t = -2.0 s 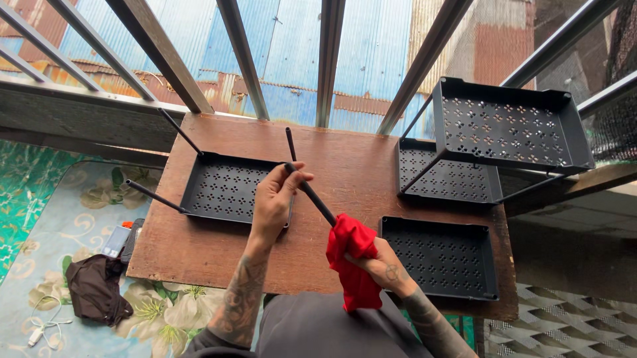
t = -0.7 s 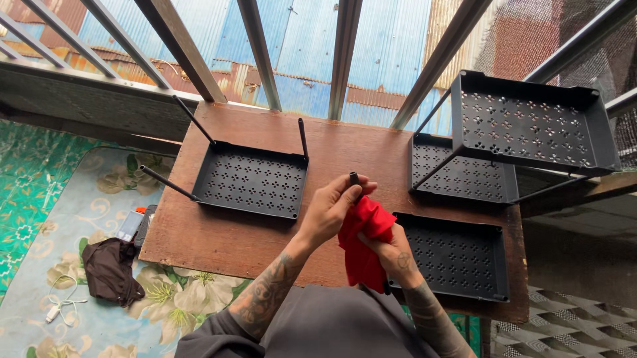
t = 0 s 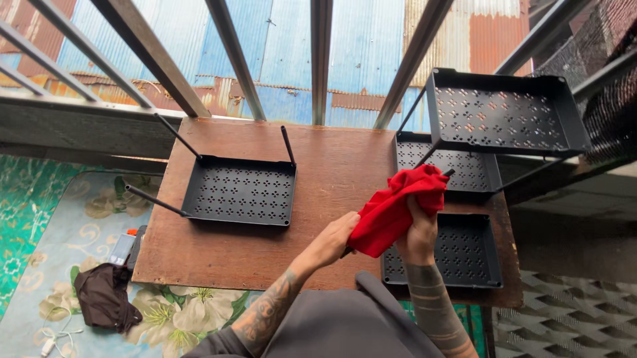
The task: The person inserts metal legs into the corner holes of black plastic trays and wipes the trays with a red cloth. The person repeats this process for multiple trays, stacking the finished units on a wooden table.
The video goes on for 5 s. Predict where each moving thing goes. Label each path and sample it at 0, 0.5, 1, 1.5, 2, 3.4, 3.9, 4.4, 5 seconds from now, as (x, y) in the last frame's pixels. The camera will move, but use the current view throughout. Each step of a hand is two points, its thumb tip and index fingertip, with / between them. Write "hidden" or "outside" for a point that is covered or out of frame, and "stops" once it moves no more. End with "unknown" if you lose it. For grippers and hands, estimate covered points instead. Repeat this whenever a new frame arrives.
black metal leg rod: (396, 215) (384, 230) (372, 246) (357, 228) (346, 215) (330, 212) (313, 211) (301, 221) (280, 209)
red cloth: (398, 207) (406, 205) (428, 204) (398, 221) (466, 230) (347, 202) stops
left hand: (356, 212)/(364, 222) (372, 240)/(372, 234) (371, 254)/(373, 243) (370, 252)/(372, 248) (323, 253)/(326, 249) (287, 227)/(291, 211) (296, 227)/(303, 216) (296, 229)/(302, 219) (298, 232)/(304, 221)
right hand: (410, 196)/(415, 177) (430, 189)/(427, 172) (436, 195)/(426, 181) (423, 205)/(424, 189) (473, 223)/(491, 210) (317, 216)/(315, 212) (302, 215)/(305, 209) (295, 220)/(297, 215) (291, 221)/(289, 217)

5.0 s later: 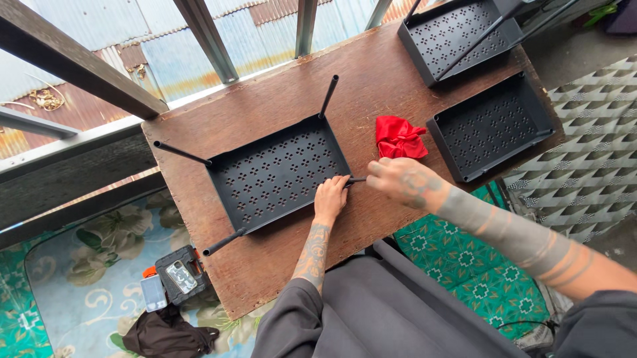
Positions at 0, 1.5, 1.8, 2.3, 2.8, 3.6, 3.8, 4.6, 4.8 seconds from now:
red cloth: (400, 137) (400, 137) (400, 137) (388, 150) (422, 168) (462, 114) (424, 142) (444, 153) (482, 117)
left hand: (347, 191)/(349, 178) (343, 193)/(342, 180) (343, 207)/(338, 187) (366, 220)/(365, 196) (416, 183)/(410, 167) (420, 165)/(405, 139) (422, 164)/(405, 139) (421, 158)/(405, 141) (423, 158)/(407, 141)
right hand: (381, 186)/(374, 183) (367, 187)/(361, 166) (388, 199)/(396, 149) (381, 185)/(374, 162) (430, 181)/(430, 152) (439, 129)/(468, 105) (416, 158)/(417, 135) (451, 163)/(446, 156) (482, 138)/(482, 118)

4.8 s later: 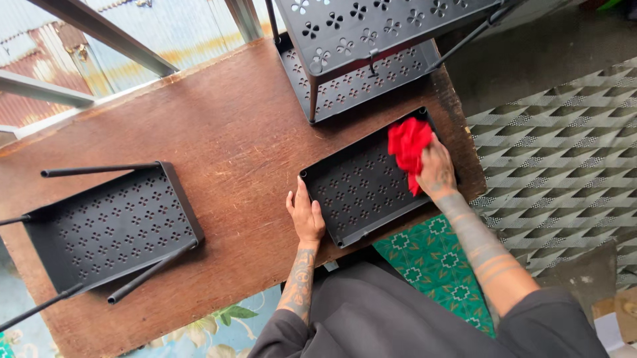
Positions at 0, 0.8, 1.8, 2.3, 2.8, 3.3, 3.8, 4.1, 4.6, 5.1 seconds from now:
red cloth: (409, 147) (399, 157) (426, 164) (419, 156) (385, 154) (373, 157) (336, 180) (402, 137) (375, 156) (322, 178)
right hand: (407, 173)/(408, 150) (379, 171)/(382, 161) (421, 187)/(419, 179) (421, 176)/(417, 164) (383, 165)/(393, 138) (378, 163)/(383, 139) (337, 195)/(333, 177) (397, 142)/(403, 123) (380, 177)/(377, 158) (320, 196)/(319, 177)

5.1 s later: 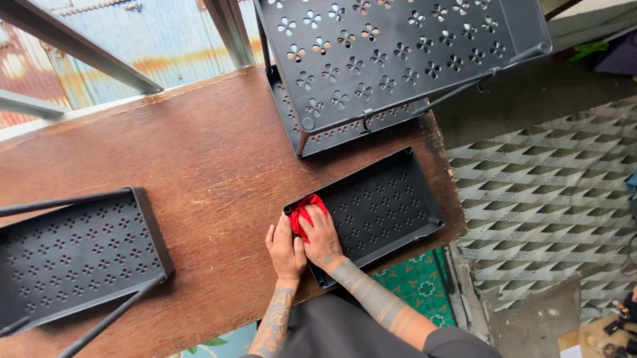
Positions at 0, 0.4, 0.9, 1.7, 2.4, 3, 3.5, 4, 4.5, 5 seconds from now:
red cloth: (307, 214) (391, 180) (417, 199) (435, 200) (424, 196) (419, 223) (428, 212) (421, 217) (400, 218) (365, 234)
black perforated plastic tray without legs: (363, 217) (363, 217) (367, 254) (367, 261) (360, 275) (363, 305) (369, 316) (365, 314) (369, 320) (368, 327)
left hand: (299, 238)/(285, 215) (298, 236)/(283, 214) (301, 227)/(290, 211) (277, 260)/(267, 238) (283, 262)/(278, 250) (306, 265)/(287, 262) (320, 270)/(299, 267) (317, 268)/(294, 265) (317, 271)/(296, 271) (314, 275)/(295, 272)
right hand: (304, 232)/(303, 213) (401, 185)/(400, 170) (410, 191)/(422, 174) (430, 199)/(450, 183) (420, 218)/(422, 202) (402, 228)/(405, 214) (413, 222)/(416, 202) (398, 219)/(399, 202) (401, 220)/(396, 205) (372, 243)/(372, 224)

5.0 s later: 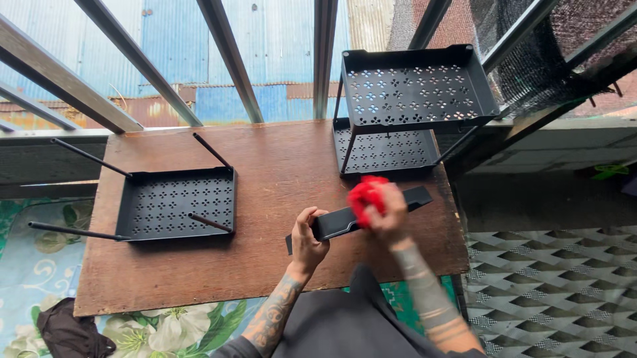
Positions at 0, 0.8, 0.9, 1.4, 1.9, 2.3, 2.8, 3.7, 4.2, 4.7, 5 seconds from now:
red cloth: (367, 199) (430, 195) (433, 194) (461, 184) (417, 185) (346, 222) (364, 205) (414, 193) (408, 195) (397, 202) (353, 224)
black perforated plastic tray without legs: (356, 221) (372, 224) (374, 222) (379, 217) (368, 217) (372, 222) (358, 232) (369, 229) (361, 229) stops
left hand: (324, 227)/(313, 209) (324, 235)/(323, 215) (321, 232)/(324, 217) (309, 223)/(307, 211) (317, 223)/(308, 215) (356, 226)/(354, 211) (349, 229)/(346, 212) (342, 230)/(345, 214) (340, 229)/(340, 213) (341, 231)/(342, 215) (355, 236)/(347, 217)
right hand: (371, 207)/(374, 191) (433, 189)/(433, 179) (445, 187)/(437, 178) (453, 198)/(465, 176) (401, 200)/(425, 174) (348, 223)/(353, 209) (375, 218)/(379, 194) (426, 195)/(420, 178) (410, 198)/(411, 183) (413, 199)/(410, 182) (368, 234)/(361, 221)

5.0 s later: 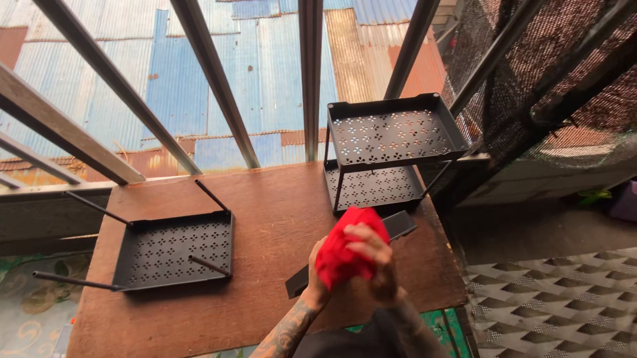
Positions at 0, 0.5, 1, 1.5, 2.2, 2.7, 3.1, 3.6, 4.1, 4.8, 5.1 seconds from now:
red cloth: (348, 247) (358, 244) (379, 232) (381, 227) (401, 228) (388, 230) (381, 230) (361, 242) (411, 233) (345, 249) (340, 244)
black perforated plastic tray without legs: (352, 255) (353, 256) (349, 257) (348, 257) (351, 257) (335, 253) (335, 256) (328, 250) (343, 245) (345, 254) (342, 255)
left hand: (352, 260)/(343, 241) (350, 262)/(344, 243) (348, 259)/(341, 239) (342, 259)/(338, 242) (313, 267)/(313, 253) (315, 270)/(292, 231) (321, 264)/(313, 234) (318, 251)/(320, 231) (300, 250)/(298, 237) (291, 260)/(292, 243) (287, 267)/(286, 253)
right hand: (363, 256)/(355, 243) (365, 259)/(365, 237) (371, 239)/(376, 225) (380, 225)/(386, 211) (397, 229)/(396, 224) (381, 226)/(383, 214) (374, 229)/(379, 214) (359, 251)/(370, 232) (408, 233)/(421, 220) (342, 261)/(336, 246) (335, 255)/(330, 240)

